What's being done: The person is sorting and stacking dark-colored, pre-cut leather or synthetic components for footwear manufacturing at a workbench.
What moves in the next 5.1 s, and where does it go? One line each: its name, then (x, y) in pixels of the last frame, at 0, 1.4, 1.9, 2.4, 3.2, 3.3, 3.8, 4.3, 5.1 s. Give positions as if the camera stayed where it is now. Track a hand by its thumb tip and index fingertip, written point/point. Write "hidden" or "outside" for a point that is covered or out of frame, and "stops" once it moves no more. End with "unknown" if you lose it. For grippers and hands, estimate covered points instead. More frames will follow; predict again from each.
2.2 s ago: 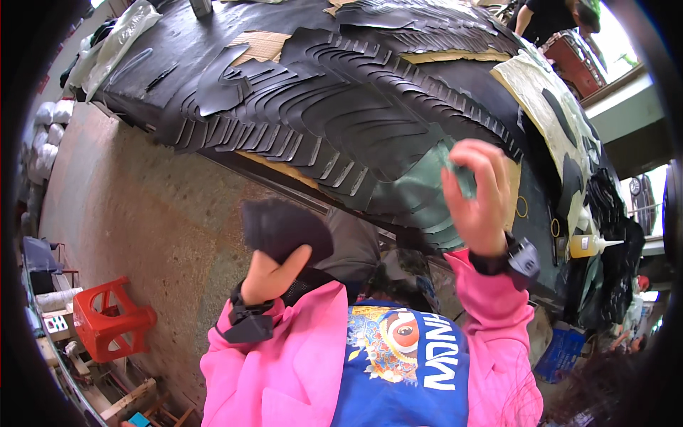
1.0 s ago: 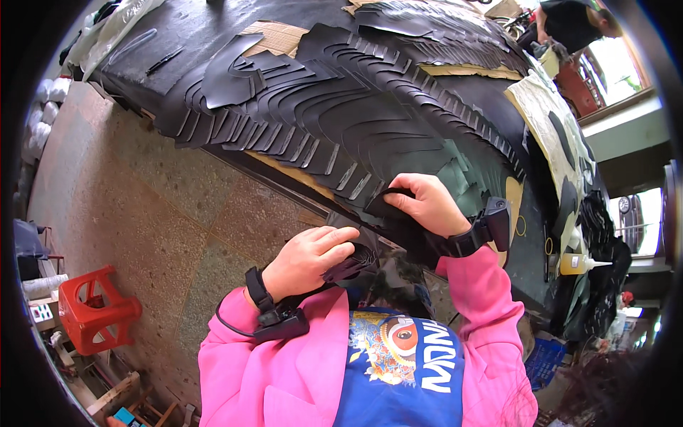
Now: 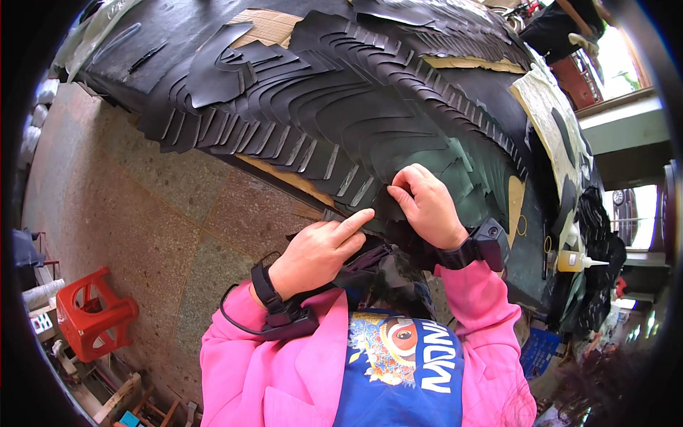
small stack of black leather pieces: (361, 259) (352, 239) (347, 260) (348, 254) (351, 245) (352, 242) (348, 247) (378, 245) (320, 257)
left hand: (345, 257)/(354, 242) (365, 254)/(375, 229) (331, 268)/(336, 255) (332, 259)/(334, 243) (337, 249)/(344, 232) (337, 247)/(346, 231) (349, 254)/(361, 228) (384, 257)/(398, 224) (325, 261)/(330, 245)
right hand: (392, 188)/(399, 186) (407, 230)/(396, 207) (384, 191)/(387, 187) (383, 193)/(389, 187) (394, 175)/(408, 162) (404, 170)/(417, 155) (389, 281)/(391, 250) (396, 277)/(401, 229) (399, 175)/(397, 165)

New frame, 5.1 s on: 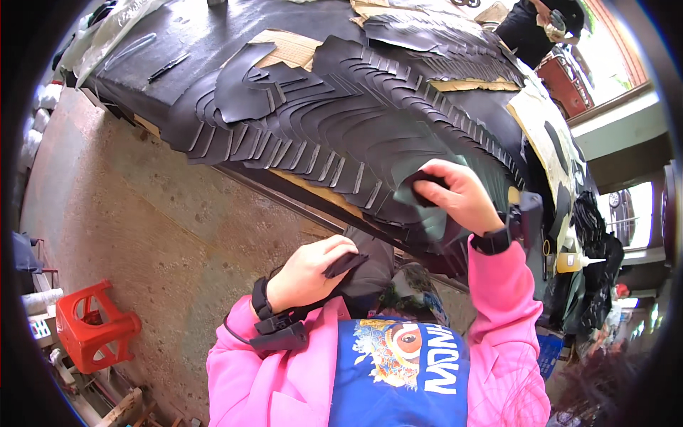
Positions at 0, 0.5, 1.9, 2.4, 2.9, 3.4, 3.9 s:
small stack of black leather pieces: (347, 265) (355, 258) (358, 241) (369, 225) (362, 222) (338, 260) (348, 250)
black leather piece: (423, 190) (390, 206) (391, 197) hidden hidden hidden hidden
black leather piece: hidden hidden hidden hidden hidden (391, 189) (379, 183)
left hand: (351, 269)/(356, 253) (341, 265)/(350, 244) (353, 243)/(360, 233) (380, 244)/(390, 227) (369, 233)/(379, 227) (331, 269)/(341, 257) (335, 258)/(332, 245)
right hand: (417, 189)/(415, 181) (386, 200)/(388, 194) (433, 162)/(443, 153) (387, 255)/(381, 209) (387, 238)/(373, 209) (381, 180)/(384, 169) (372, 180)/(375, 170)

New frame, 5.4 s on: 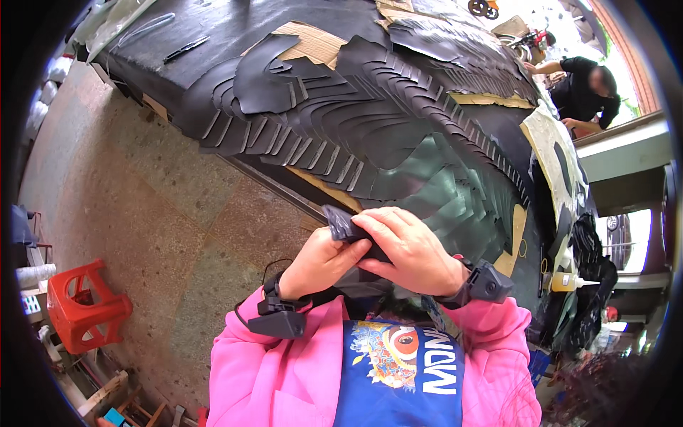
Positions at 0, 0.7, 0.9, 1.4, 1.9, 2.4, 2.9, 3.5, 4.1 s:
small stack of black leather pieces: (347, 228) (348, 247) (344, 247) (347, 234) (348, 228) (340, 221) (354, 232) (334, 226) (344, 235)
black leather piece: hidden (387, 182) (380, 185) (376, 185) (374, 185) (371, 173) hidden hidden hidden
left hand: (365, 244)/(373, 238) (335, 259)/(343, 246) (330, 257)/(334, 244) (330, 244)/(324, 234) (332, 242)/(327, 233) (344, 244)/(345, 231) (360, 250)/(355, 242) (351, 250)/(353, 236) (339, 259)/(332, 248)
right hand: (365, 260)/(357, 219) (375, 172)/(379, 167) (369, 177)/(372, 173) (367, 178)/(372, 173) (366, 170)/(374, 168) (390, 206)/(391, 184) (358, 258)/(351, 220) (348, 241)/(339, 213) (384, 160)/(386, 151)

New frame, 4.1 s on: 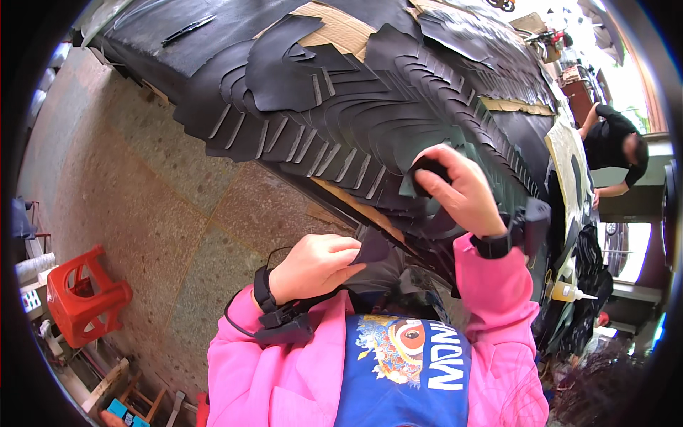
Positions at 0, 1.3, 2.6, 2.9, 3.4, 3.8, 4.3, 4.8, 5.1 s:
black leather piece: (426, 178) (392, 192) hidden hidden hidden hidden hidden hidden hidden
black leather piece: hidden hidden (382, 225) (388, 182) (384, 183) (382, 184) (381, 183) (387, 180) (435, 169)
left hand: (362, 273)/(356, 262) (353, 237)/(351, 230) (370, 257)/(389, 236) (336, 225)/(347, 217) (338, 224)/(344, 216) (343, 218)/(356, 207) (346, 217)/(366, 192) (347, 208)/(366, 187) (348, 202)/(371, 175)
right hand: (420, 175)/(423, 164) (396, 174)/(404, 171) (397, 223)/(388, 203) (389, 173)/(392, 165) (381, 177)/(385, 167) (380, 172)/(386, 164) (381, 165)/(391, 160) (376, 161)/(389, 150) (494, 202)/(512, 184)

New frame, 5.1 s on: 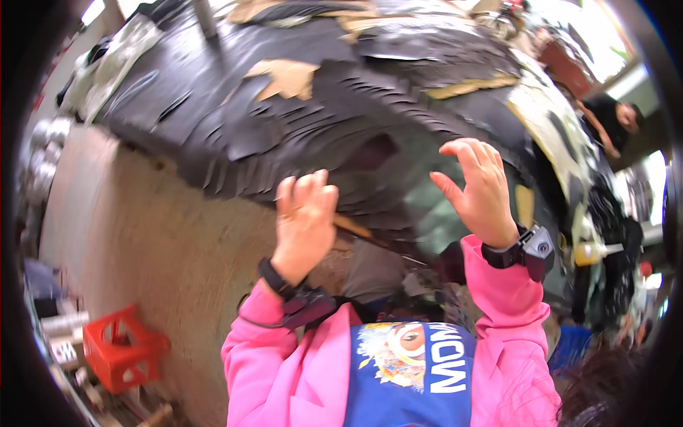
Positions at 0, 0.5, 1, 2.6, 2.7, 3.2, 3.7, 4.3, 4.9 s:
fanned stack of black leather pieces: (553, 126) (553, 126) (553, 126) (547, 121) (546, 122) (556, 123) (517, 250) (479, 313) (463, 270)
left hand: (317, 217)/(328, 189) (300, 222)/(317, 173) (277, 211)/(295, 165) (220, 274)/(225, 269) (212, 269)/(225, 272) (262, 267)/(260, 252) (430, 259)/(450, 206) (458, 279)/(467, 260) (447, 281)/(451, 259)
right hand: (436, 176)/(447, 153) (562, 265)/(565, 264) (568, 207)/(569, 209) (547, 130)/(559, 128) (545, 128)/(557, 126) (552, 134)/(560, 128) (512, 235)/(518, 225) (493, 284)/(497, 279) (467, 297)/(487, 271)

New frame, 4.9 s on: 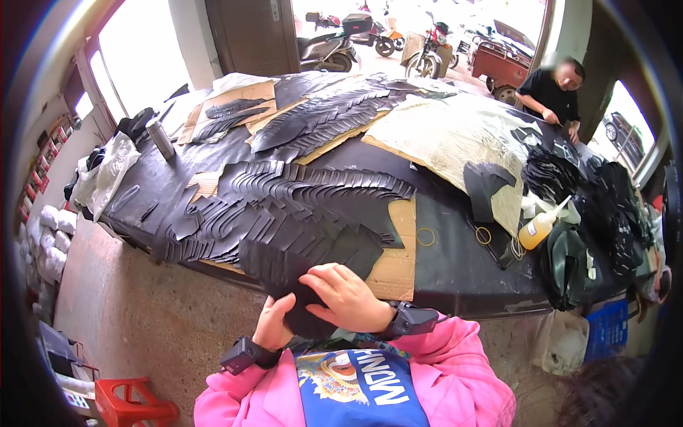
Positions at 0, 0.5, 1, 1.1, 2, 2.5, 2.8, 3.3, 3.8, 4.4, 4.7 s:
fanned stack of black leather pieces: (286, 280) (246, 289) (203, 299) (198, 293) (212, 307) (207, 310) (210, 311) (200, 312) (183, 303) (219, 297) (222, 295)
black leather piece: hidden hidden hidden hidden (197, 266) (216, 208) (212, 211) (248, 227) (291, 214) (230, 244) (233, 249)
left hand: (287, 293)/(298, 279) (268, 305)/(266, 285) (224, 302)/(221, 290) (219, 298)/(217, 287) (222, 310)/(222, 304) (216, 313)/(215, 307) (219, 315)/(218, 308) (209, 312)/(208, 303) (186, 299)/(181, 289) (216, 301)/(215, 280) (217, 301)/(217, 277)
right hand: (311, 306)/(303, 277) (276, 311)/(257, 284) (232, 319)/(207, 290) (227, 311)/(203, 285) (209, 267)/(200, 255) (226, 199)/(219, 194) (223, 201)/(213, 195) (258, 218)/(251, 213) (299, 201)/(297, 195) (225, 238)/(229, 233) (229, 243)/(234, 238)

